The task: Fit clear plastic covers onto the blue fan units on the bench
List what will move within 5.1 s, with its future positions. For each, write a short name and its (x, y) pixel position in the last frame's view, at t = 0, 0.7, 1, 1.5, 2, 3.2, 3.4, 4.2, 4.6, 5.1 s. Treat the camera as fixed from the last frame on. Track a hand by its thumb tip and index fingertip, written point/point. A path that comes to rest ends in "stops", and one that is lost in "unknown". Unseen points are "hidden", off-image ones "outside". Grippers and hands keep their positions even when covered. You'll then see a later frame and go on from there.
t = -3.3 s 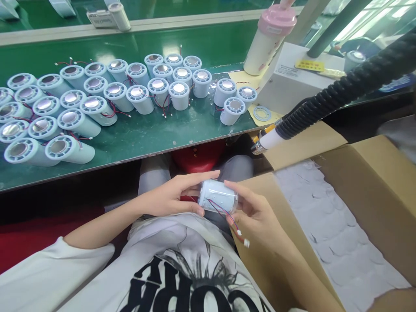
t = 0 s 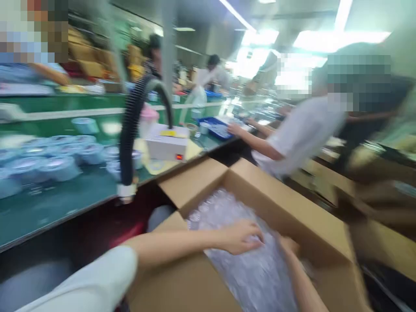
white tissue packing sheet: (250, 260) (252, 255) (256, 235) (248, 227) (251, 231) (254, 228) (253, 236) (249, 230) (259, 246) (254, 245)
left hand: (266, 256)/(265, 256) (258, 228)/(257, 229) (250, 221)/(249, 216) (233, 224)/(233, 219) (242, 223)/(241, 220) (249, 208)/(246, 208) (253, 232)/(252, 221) (246, 208)/(244, 208) (253, 236)/(253, 224) (246, 221)/(244, 221)

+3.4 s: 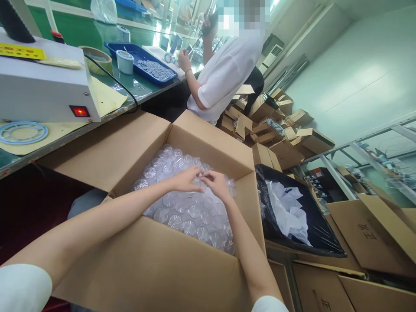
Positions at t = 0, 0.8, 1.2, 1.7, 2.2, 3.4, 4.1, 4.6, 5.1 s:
white tissue packing sheet: (202, 187) (198, 183) (207, 193) (204, 193) (201, 191) (204, 198) (205, 184) (201, 182) (210, 184)
left hand: (202, 185)/(200, 176) (194, 166)/(192, 166) (202, 188)/(202, 178) (195, 178)/(194, 178) (206, 187)/(199, 182) (205, 193)/(199, 194) (204, 180)/(202, 170) (190, 170)/(193, 168) (207, 177)/(206, 172)
right hand: (202, 177)/(203, 178) (207, 203)/(205, 194) (213, 182)/(212, 182) (200, 207)/(201, 205) (210, 178)/(207, 177) (210, 184)/(209, 182) (212, 170)/(213, 168) (213, 178)/(214, 176) (216, 172)/(217, 171)

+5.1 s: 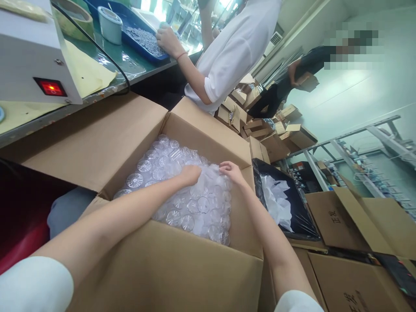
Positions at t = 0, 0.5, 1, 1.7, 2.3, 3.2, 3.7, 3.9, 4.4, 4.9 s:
white tissue packing sheet: (209, 179) (204, 175) (210, 183) (213, 184) (214, 189) (212, 190) (207, 186) (208, 187) (211, 184) (209, 184)
left hand: (207, 173)/(206, 168) (208, 157)/(202, 159) (211, 172)/(206, 174) (211, 177)/(207, 179) (210, 195)/(211, 186) (211, 187)/(210, 186) (208, 177)/(204, 177) unknown
right hand: (216, 168)/(216, 166) (213, 176)/(213, 174) (212, 172)/(212, 170) (213, 177)/(214, 174) (209, 189)/(209, 187) (218, 178)/(219, 176) (226, 174)/(228, 173) (224, 174)/(226, 172) (212, 166)/(213, 165) (218, 179)/(219, 178)

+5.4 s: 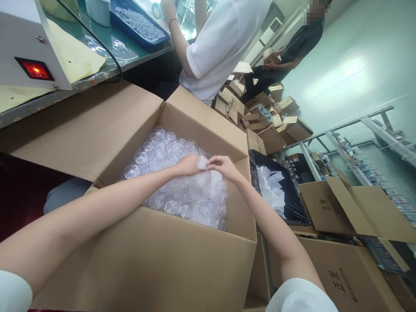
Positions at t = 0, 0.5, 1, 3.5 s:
left hand: (206, 170)/(201, 172) (198, 173)/(202, 166) (203, 160)/(202, 160) (205, 161)/(202, 161)
right hand: (205, 165)/(205, 164) (210, 174)/(211, 173) (216, 184)/(216, 183) (208, 170)/(208, 165)

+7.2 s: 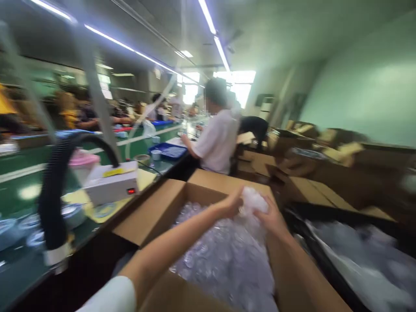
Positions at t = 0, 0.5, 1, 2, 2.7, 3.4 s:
white tissue packing sheet: (252, 208) (370, 272) stops
left hand: (258, 194)/(262, 199) (171, 261)/(182, 224) (260, 303)/(263, 262) unknown

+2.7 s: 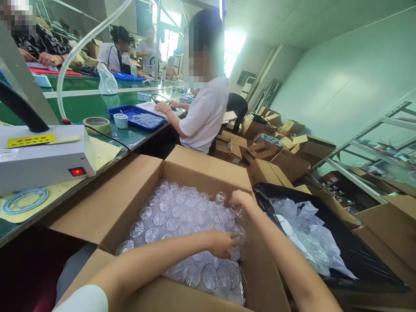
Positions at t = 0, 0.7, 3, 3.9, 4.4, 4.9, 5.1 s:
white tissue packing sheet: (182, 208) (182, 208) (174, 196) (186, 190) (191, 191) (183, 207) (181, 209)
left hand: (229, 263)/(240, 247) (187, 188)/(184, 185) (187, 174)/(187, 175) (173, 175)/(173, 176) unknown
right hand: (225, 190)/(227, 187) (203, 195)/(205, 193) (185, 196)/(187, 191) (207, 180)/(209, 179) (203, 178)/(204, 180) (192, 197)/(195, 196) (189, 199)/(191, 197)

